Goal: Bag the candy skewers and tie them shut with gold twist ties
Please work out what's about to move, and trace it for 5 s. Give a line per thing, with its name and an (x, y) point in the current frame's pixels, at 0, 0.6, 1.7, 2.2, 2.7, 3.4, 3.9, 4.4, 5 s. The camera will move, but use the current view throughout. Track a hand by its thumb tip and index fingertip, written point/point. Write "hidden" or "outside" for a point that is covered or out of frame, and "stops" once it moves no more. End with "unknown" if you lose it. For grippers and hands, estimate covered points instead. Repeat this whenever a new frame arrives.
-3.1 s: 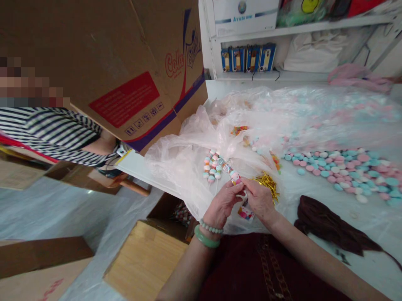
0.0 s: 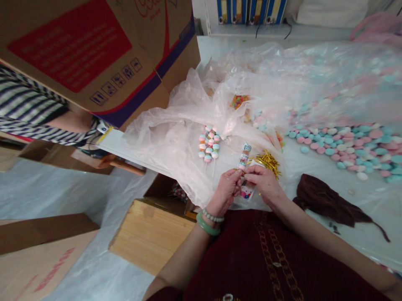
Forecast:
candy skewer in printed clear bag: (244, 160) (241, 158) (259, 173) (247, 167) (230, 187) hidden hidden hidden hidden
gold twist tie: (242, 174) (241, 171) (247, 185) (242, 179) (237, 171) hidden hidden hidden hidden
pastel candy skewer: (209, 149) (209, 149) (209, 149) (209, 149) (209, 149) (209, 149) (207, 149) (229, 147) (207, 162)
left hand: (244, 169)/(242, 177) (243, 168)/(241, 178) (250, 181)/(247, 192) (241, 175)/(242, 181) (230, 169)/(251, 183) unknown
right hand: (245, 176)/(244, 177) (242, 173)/(246, 173) (247, 185)/(241, 175) (255, 176)/(252, 182) (238, 175)/(243, 176) (224, 183)/(223, 190) (212, 165)/(216, 165) (246, 158)/(245, 164) (223, 173)/(223, 174)

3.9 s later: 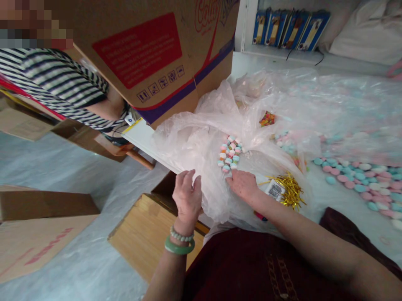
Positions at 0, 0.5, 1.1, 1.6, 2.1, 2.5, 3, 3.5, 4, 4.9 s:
pastel candy skewer: (229, 159) (252, 161) (228, 172) (227, 172) (231, 172) (256, 166) (263, 172) (263, 173) (262, 173) (254, 177)
left hand: (198, 177)/(195, 172) (227, 184)/(230, 180) (220, 183)/(220, 182) (223, 182)/(223, 183) (216, 182)/(218, 180) (245, 194)/(246, 197) (234, 163)/(238, 163) (243, 156)/(245, 156) (251, 165)/(252, 163) (245, 165)/(246, 166)
right hand: (230, 176)/(233, 176) (267, 176)/(263, 180) (241, 187)/(239, 187) (240, 183)/(237, 182) (242, 183)/(243, 186) (270, 179)/(269, 184) (281, 179)/(278, 185) unknown

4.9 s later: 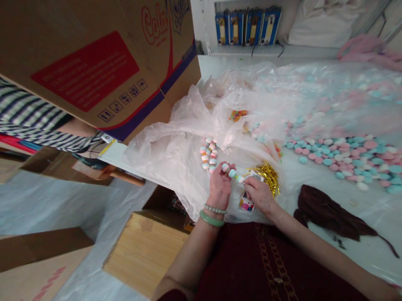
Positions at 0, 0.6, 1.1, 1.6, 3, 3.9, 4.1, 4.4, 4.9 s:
pastel candy skewer: (232, 173) (237, 182) (307, 177) (343, 189) (255, 169) (261, 170) (265, 166) (260, 170) (262, 168)
printed clear candy bag: (249, 194) (249, 194) (249, 194) (249, 194) (237, 174) (237, 181) (247, 183) (241, 185) (241, 183)
left hand: (223, 163)/(225, 165) (231, 172)/(231, 175) (277, 180)/(283, 181) (317, 207)/(313, 206) (241, 176)/(242, 176) (248, 179)/(244, 183) (251, 181)/(249, 182) (240, 177)/(238, 180) (232, 174)/(232, 179)
right hand: (246, 187)/(245, 192) (248, 193)/(246, 197) (308, 204)/(306, 206) (335, 198)/(338, 200) (261, 190)/(261, 187) (255, 193)/(255, 188) (252, 192)/(253, 188) (256, 190)/(256, 191) (256, 187)/(260, 191)

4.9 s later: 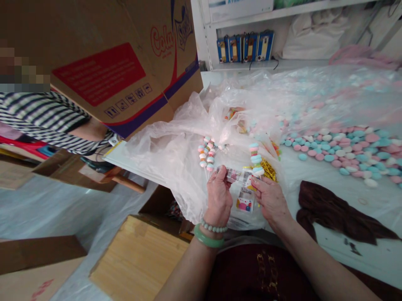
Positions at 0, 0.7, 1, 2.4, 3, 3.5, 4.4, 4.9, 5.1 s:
pastel candy skewer: (256, 159) (253, 159) (247, 161) (247, 158) (251, 159) (252, 162) (256, 174) (253, 177) (253, 178)
printed clear candy bag: (236, 176) (240, 177) (243, 178) (222, 170) (227, 173) (236, 180) (220, 171) (220, 169) (218, 168)
left hand: (225, 165)/(225, 171) (247, 173)/(244, 180) (247, 174)/(248, 177) (224, 166)/(222, 167) (230, 169)/(226, 170) (246, 173)/(248, 181) (221, 169)/(225, 171) (222, 167)/(225, 169) (221, 165)/(223, 168)
right hand: (250, 177)/(255, 184) (248, 180)/(251, 185) (249, 175)/(253, 186) (250, 178)/(243, 179) (253, 179)/(248, 184) (250, 179)/(247, 183) (267, 191)/(262, 188) (271, 192)/(264, 190) (275, 194)/(269, 186)

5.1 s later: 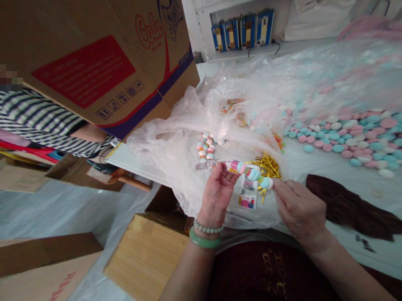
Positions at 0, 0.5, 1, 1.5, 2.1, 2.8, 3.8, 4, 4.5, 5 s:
pastel candy skewer: (254, 175) (250, 182) (249, 183) (246, 185) (244, 181) (243, 180) (239, 180) (239, 179) (244, 175) (246, 175)
printed clear candy bag: (218, 166) (221, 170) (227, 169) (230, 165) (228, 169) (229, 169) (224, 169) (224, 168) (233, 163) (236, 164)
left hand: (220, 163)/(222, 165) (228, 166)/(231, 170) (234, 169)/(238, 166) (237, 168)/(245, 170) (235, 167)/(242, 172) (238, 169)/(239, 167) (226, 166)/(228, 168) (226, 166)/(229, 167) (241, 166)/(244, 169) (249, 171)/(253, 177)
right hand: (278, 191)/(271, 182) (271, 193)/(265, 190) (264, 197)/(268, 211) (254, 203)/(256, 216) (254, 199)/(255, 200) (256, 199)/(262, 200) (258, 198)/(254, 203) (259, 198)/(255, 203) (256, 192)/(256, 199) (254, 190)/(255, 194)

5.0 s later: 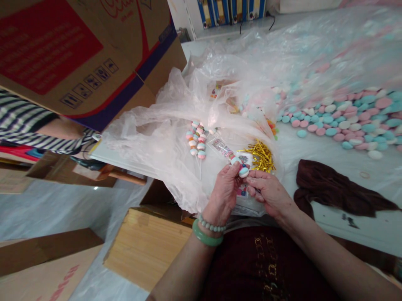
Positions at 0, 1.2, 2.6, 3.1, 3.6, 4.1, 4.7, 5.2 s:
pastel candy skewer: (237, 165) (233, 166) (226, 163) (228, 163) (226, 166) stops
printed clear candy bag: (226, 153) (225, 158) (220, 159) (221, 159) (219, 162) (222, 166) (224, 163) (219, 165)
left hand: (240, 160)/(244, 166) (229, 157)/(239, 161) (225, 155)/(228, 154) (229, 157)/(229, 159) (223, 156)/(227, 160) (221, 159)/(227, 164) (224, 157)/(228, 160) (226, 157)/(228, 163)
right hand: (245, 179)/(247, 183) (249, 184)/(239, 177) (240, 176)/(244, 180) (242, 174)/(245, 177) (242, 175)/(243, 179) (240, 179)/(240, 183) (243, 180)/(244, 182) (241, 179)/(245, 182)

